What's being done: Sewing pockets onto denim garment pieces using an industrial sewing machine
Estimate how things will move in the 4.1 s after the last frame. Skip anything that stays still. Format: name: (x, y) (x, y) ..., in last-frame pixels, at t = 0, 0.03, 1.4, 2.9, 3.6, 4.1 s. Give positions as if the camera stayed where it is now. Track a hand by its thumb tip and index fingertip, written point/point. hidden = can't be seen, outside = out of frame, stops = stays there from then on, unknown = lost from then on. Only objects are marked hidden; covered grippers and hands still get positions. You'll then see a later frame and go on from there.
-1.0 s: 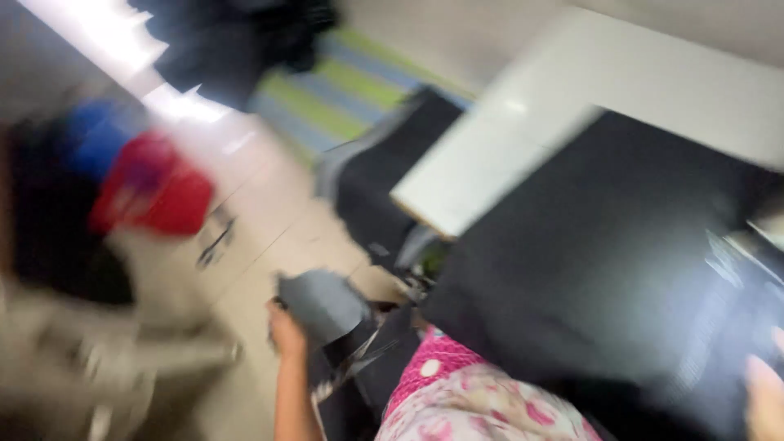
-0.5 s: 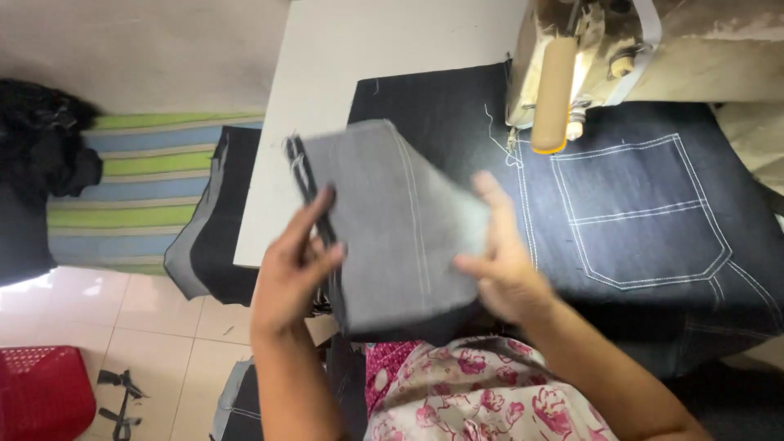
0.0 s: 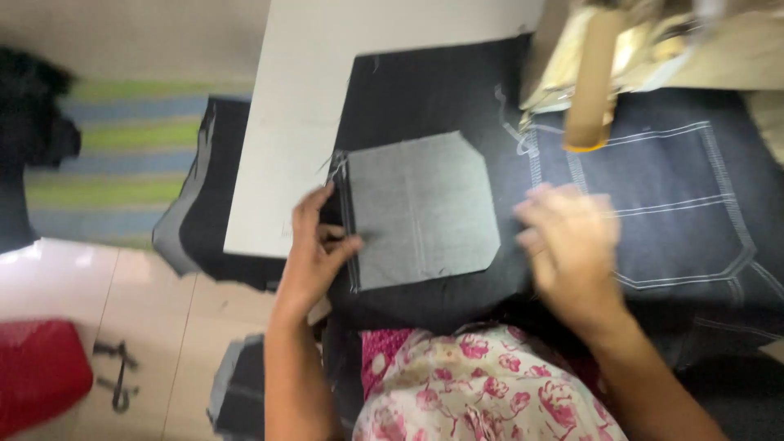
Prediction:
denim pocket piece with gray reverse side: (416, 211) (415, 209) (403, 170) (407, 170) (423, 222) (426, 224)
left hand: (358, 241)/(328, 187) (366, 263)/(341, 199) (356, 243)/(352, 247) (340, 200)/(340, 202) (482, 160)/(481, 158) (489, 162)/(483, 156)
right hand: (521, 232)/(518, 208) (497, 252)/(492, 224) (457, 220)/(460, 226) (435, 236)/(437, 236) (483, 251)/(483, 209) (600, 204)/(610, 169)

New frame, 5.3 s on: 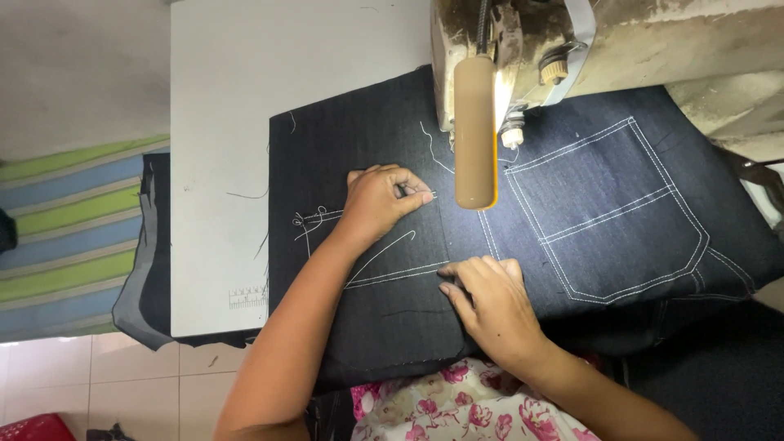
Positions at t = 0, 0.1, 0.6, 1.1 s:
right hand: (443, 286)/(443, 277) (443, 292)/(443, 281) (471, 310)/(445, 297) (456, 305)/(443, 297)

